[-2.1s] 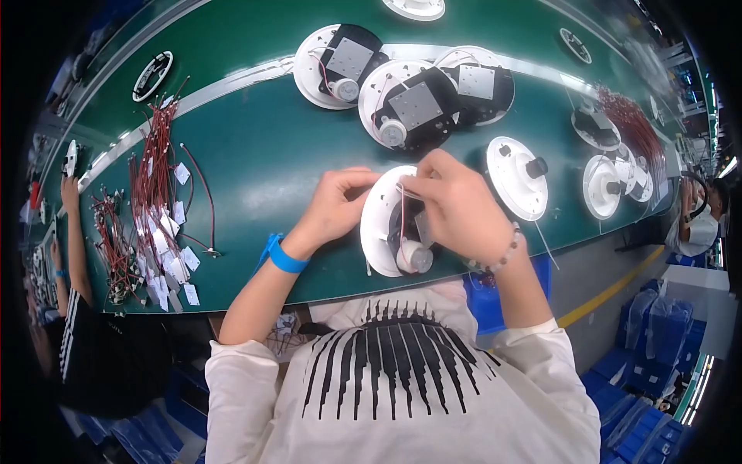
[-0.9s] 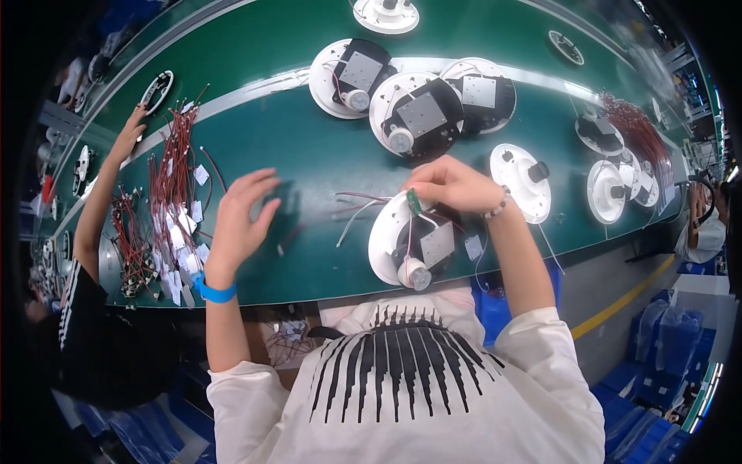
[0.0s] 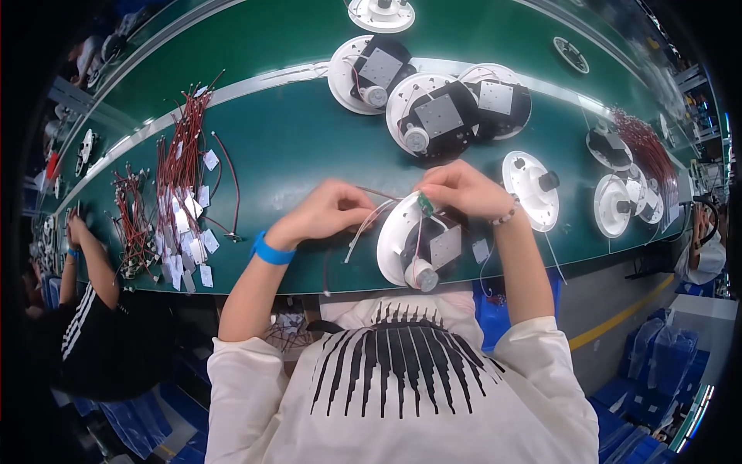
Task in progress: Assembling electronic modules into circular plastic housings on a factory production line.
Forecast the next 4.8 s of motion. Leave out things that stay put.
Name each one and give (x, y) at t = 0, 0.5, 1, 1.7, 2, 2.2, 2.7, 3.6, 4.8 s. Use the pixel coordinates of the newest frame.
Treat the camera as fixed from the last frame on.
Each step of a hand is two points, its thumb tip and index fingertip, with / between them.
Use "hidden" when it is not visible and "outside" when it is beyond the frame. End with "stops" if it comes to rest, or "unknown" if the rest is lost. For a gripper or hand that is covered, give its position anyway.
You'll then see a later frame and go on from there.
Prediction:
round white housing with black module and motor: (420, 241) (418, 243) (415, 243) (404, 256) (250, 194) (140, 154) (94, 216) stops
round white housing with black module and motor: (381, 13) (381, 13) (381, 13) (381, 13) (381, 13) (381, 13) (381, 13) (248, 53) (404, 273)
red wire with white LED board: (377, 194) (393, 199) (342, 201) (302, 218) hidden hidden hidden hidden hidden
left hand: (373, 218)/(375, 219) (378, 200)/(379, 198) (294, 197)/(293, 194) (414, 206)/(402, 210) (246, 205)/(245, 194) (141, 149)/(134, 151) (169, 105)/(165, 102) (246, 130)/(232, 114) (402, 351)/(391, 319)
right hand: (423, 188)/(415, 198) (422, 195)/(414, 202) (422, 179)/(414, 205) (443, 156)/(436, 194) (439, 188)/(421, 198) (397, 257)/(395, 245) (387, 272)/(384, 267) (383, 237)/(355, 241) (447, 239)/(421, 237)

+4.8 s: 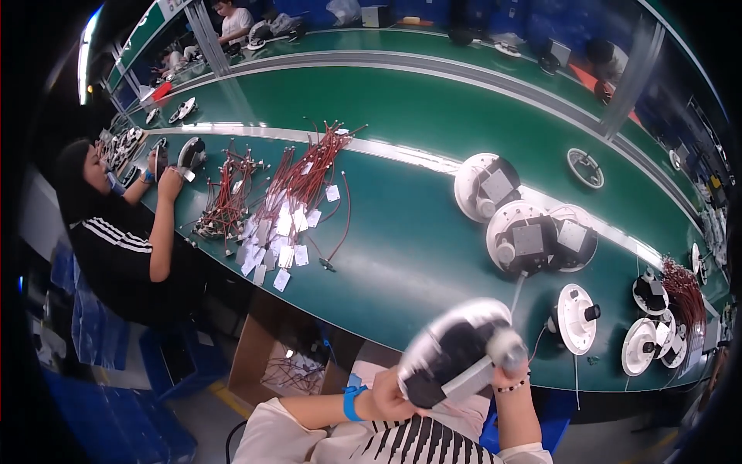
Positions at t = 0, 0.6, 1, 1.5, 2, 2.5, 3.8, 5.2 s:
round white housing with black module and motor: (457, 351) (428, 305) (421, 287) (427, 275) (459, 301) (458, 308) (434, 310) (473, 298)
red wire with small green circuit board: (349, 218) (349, 218) (349, 218) (349, 218) (349, 218) (331, 221) (288, 138) (441, 226)
left hand: (434, 408)/(437, 379) (432, 360)/(436, 342) (427, 338)/(435, 332) (419, 285)/(427, 260) (367, 193)/(359, 180) (330, 189)/(325, 183) (288, 137)/(286, 143) (430, 243)/(417, 246)
right hand: (501, 336)/(481, 328) (477, 269)/(459, 268) (463, 244)/(445, 242) (473, 230)/(448, 232) (502, 229)/(484, 232) (492, 236)/(470, 234) (497, 246)/(497, 275) (460, 249)/(465, 279)

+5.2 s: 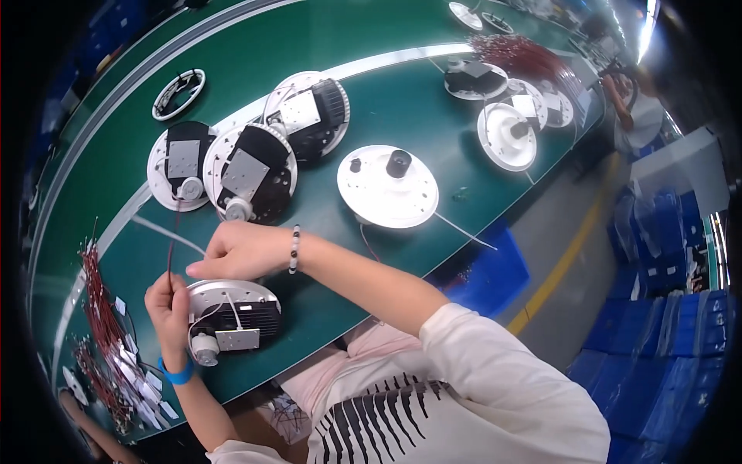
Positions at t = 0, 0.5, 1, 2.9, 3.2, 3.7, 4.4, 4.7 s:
round white housing with black module and motor: (234, 316) (232, 341) (228, 319) (229, 319) (222, 326) (218, 320) (237, 345) (243, 340)
red wire with small green circuit board: (170, 267) (169, 280) (148, 360) (199, 326) (192, 338) (210, 349) (183, 253) (176, 263)
left hand: (184, 284)/(181, 297) (163, 276)/(175, 282) (166, 353)/(166, 353) (214, 294)/(205, 294) (197, 258)/(206, 267) (181, 238)/(191, 250) (159, 220)/(166, 216) (154, 275)/(157, 274)
right hand: (195, 271)/(236, 281) (200, 303)/(218, 308) (211, 261)/(219, 269) (205, 251)/(207, 264) (207, 248)/(204, 250) (202, 239)/(196, 245) (206, 287)/(213, 293) (212, 282)/(220, 287)

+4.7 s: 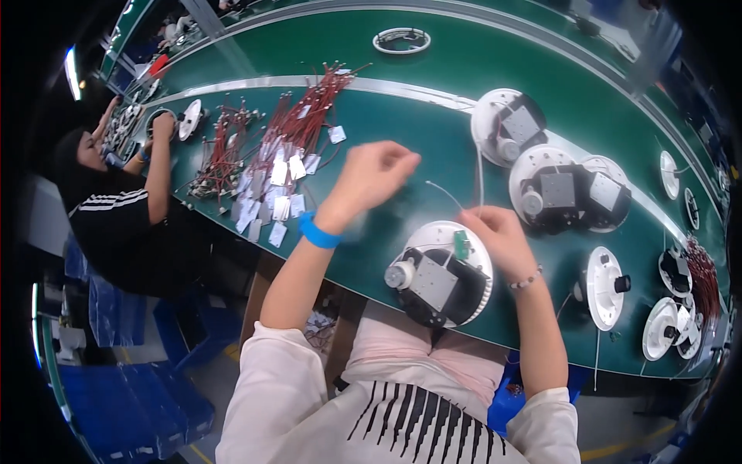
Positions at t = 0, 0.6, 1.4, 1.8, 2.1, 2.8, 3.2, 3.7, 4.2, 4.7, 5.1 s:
red wire with white LED board: hidden hidden (314, 144) (298, 156) (296, 155) (279, 153) (278, 108) (245, 97) (320, 171) (377, 215) (349, 82)
left hand: (412, 156)/(405, 156) (310, 115)/(309, 119) (289, 125)/(292, 131) (293, 124)/(301, 131) (258, 121)/(273, 126) (258, 146)/(281, 147) (247, 124)/(277, 127) (221, 144)/(254, 150) (248, 116)/(269, 136) (182, 126)/(199, 122) (259, 135)/(280, 137)
right hand: (463, 215)/(456, 223) (462, 210)/(469, 227) (462, 211)/(469, 226) (468, 203)/(468, 229) (479, 194)/(472, 218) (334, 188)/(362, 178) (284, 124)/(292, 128) (312, 96)/(289, 82) (361, 236)/(329, 169) (461, 256)/(424, 237) (345, 147)/(366, 138)

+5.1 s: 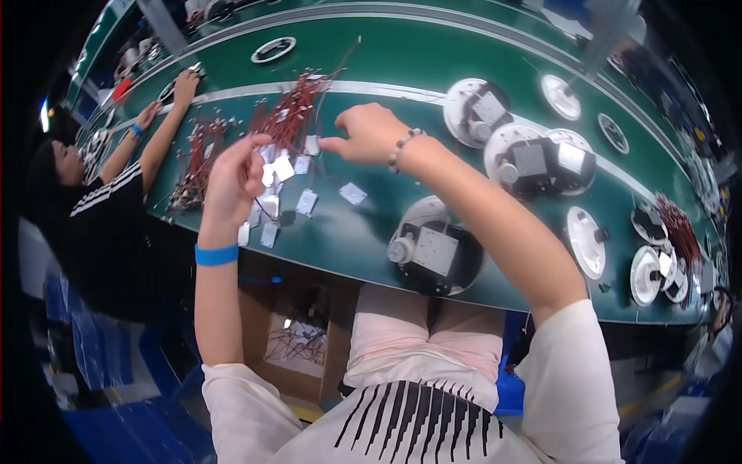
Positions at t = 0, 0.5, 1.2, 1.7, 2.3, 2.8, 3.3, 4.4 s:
round white housing with black module and motor: (437, 247) (437, 247) (437, 253) (441, 229) (439, 232) (441, 232) (442, 232) (445, 238)
red wire with small green circuit board: (455, 169) (455, 169) (455, 169) (467, 163) (460, 160) (415, 154) (376, 164) (375, 177)
red wire with white LED board: (330, 81) (497, 211) (487, 221) (489, 182) (507, 182) (456, 203) (463, 201) (456, 207)
left hand: (244, 137)/(265, 137) (440, 201)/(452, 185) (425, 226)/(444, 212) (413, 168)/(437, 169) (434, 189)/(433, 199) (439, 189)/(434, 197) (441, 188)/(437, 198) (443, 190)/(448, 203)
right hand: (330, 143)/(347, 134) (565, 155)/(536, 153) (467, 230)/(468, 240) (474, 203)/(472, 206) (488, 191)/(489, 184) (479, 199)/(483, 198) (479, 208)/(482, 203) (467, 210)/(474, 212)

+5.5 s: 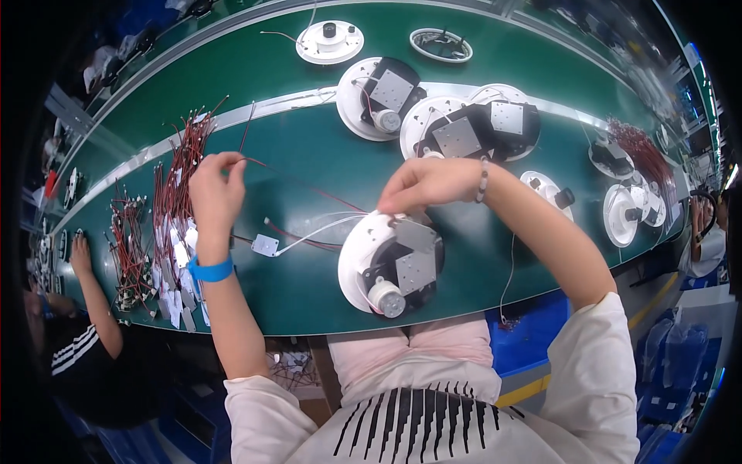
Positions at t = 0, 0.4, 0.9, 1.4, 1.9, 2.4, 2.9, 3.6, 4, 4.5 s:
round white housing with black module and motor: (391, 263) (393, 240) (401, 274) (102, 248) (97, 210) (110, 180) stops
round white housing with black module and motor: (329, 42) (329, 42) (329, 42) (329, 42) (329, 42) (329, 42) (246, 22) (347, 196) (361, 228) (347, 221)
red wire with small green circuit board: (304, 239) (323, 221) hidden hidden hidden hidden hidden hidden hidden hidden
red wire with white LED board: (313, 189) (364, 184) hidden hidden hidden hidden hidden hidden hidden hidden
left hand: (243, 162)/(241, 157) (287, 162)/(290, 133) (377, 243)/(374, 246) (101, 210)/(104, 218) (92, 214)/(88, 214) (115, 186)/(109, 182) (231, 75)/(236, 86) (319, 207)/(299, 209) (312, 179)/(305, 186) (231, 203)/(224, 200)
right hand: (383, 207)/(386, 221) (387, 168)/(408, 204) (414, 196)/(417, 230) (392, 239)/(385, 250) (384, 239)/(383, 248) (384, 259)/(386, 259) (380, 263)/(381, 262) (366, 279)/(383, 196) (396, 203)/(385, 192) (396, 195)/(377, 199)

